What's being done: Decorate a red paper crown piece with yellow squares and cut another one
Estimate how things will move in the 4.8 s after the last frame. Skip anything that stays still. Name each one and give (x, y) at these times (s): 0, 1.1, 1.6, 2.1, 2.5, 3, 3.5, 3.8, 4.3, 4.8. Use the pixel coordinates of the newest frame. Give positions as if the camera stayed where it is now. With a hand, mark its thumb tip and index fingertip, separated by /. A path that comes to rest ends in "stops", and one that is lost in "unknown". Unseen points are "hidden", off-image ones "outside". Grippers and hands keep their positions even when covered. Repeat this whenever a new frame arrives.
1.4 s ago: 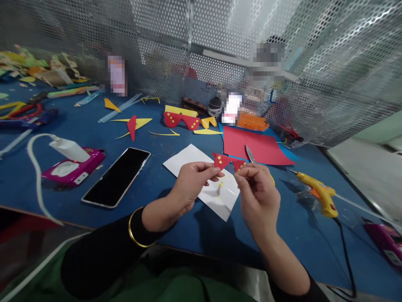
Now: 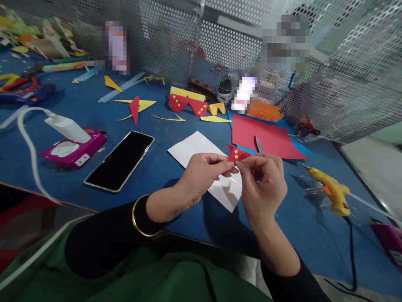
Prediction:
right hand: (241, 161)/(243, 165) (242, 177)/(237, 162) (244, 176)/(236, 162) (247, 176)/(238, 162) (247, 176)/(236, 162) (240, 164)/(244, 165) (242, 164)/(244, 164) stops

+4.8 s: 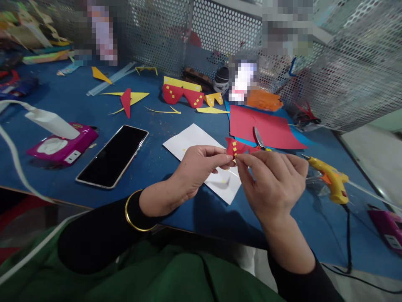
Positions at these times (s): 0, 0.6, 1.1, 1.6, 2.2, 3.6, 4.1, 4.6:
right hand: (240, 158)/(240, 160) (239, 154)/(241, 157) (241, 154)/(241, 158) (242, 155)/(241, 157) (248, 160)/(245, 155) (258, 150)/(264, 143) (249, 153)/(260, 142) (253, 153)/(260, 143)

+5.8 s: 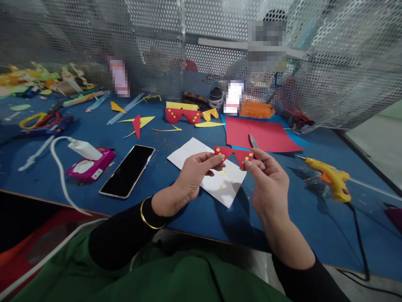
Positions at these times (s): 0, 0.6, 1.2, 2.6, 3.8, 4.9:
small red paper crown piece with yellow squares: (233, 154) (234, 155) (234, 156) (222, 110) hidden (219, 111)
left hand: (226, 155)/(222, 161) (222, 152)/(215, 148) (217, 145)/(217, 149) (214, 113)/(214, 116) unknown
right hand: (246, 159)/(253, 150) (247, 160)/(255, 149) (248, 160)/(257, 149) (249, 160)/(246, 153) (247, 161)/(244, 156) (262, 164)/(263, 161)

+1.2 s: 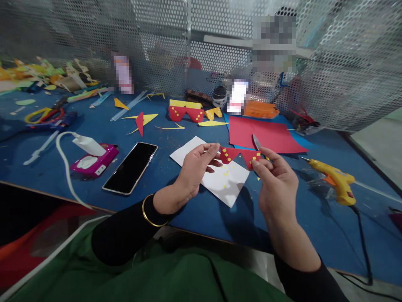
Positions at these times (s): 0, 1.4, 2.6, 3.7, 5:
small red paper crown piece with yellow squares: (240, 155) (226, 109) hidden (223, 109) (223, 109)
left hand: (221, 144)/(220, 148) (218, 112)/(217, 114) unknown
right hand: (252, 160)/(261, 149) (252, 160)/(249, 153) (250, 161)/(247, 155) (265, 164)/(266, 162) (269, 159)/(273, 149)

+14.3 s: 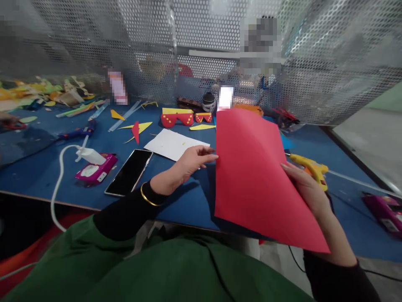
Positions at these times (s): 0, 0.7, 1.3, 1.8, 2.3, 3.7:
large red paper sheet: (254, 176) (240, 219) (236, 218) (238, 196) (245, 195) (245, 199)
left hand: (219, 156)/(216, 153) (208, 197)/(203, 173) (203, 188)/(202, 173) (208, 212)/(212, 209) (213, 190)/(206, 174) (211, 185)/(208, 172)
right hand: (275, 168)/(271, 161) (286, 223)/(278, 206) (276, 232)/(257, 219) (272, 221)/(266, 215) (271, 199)/(275, 188) (269, 201)/(272, 186)

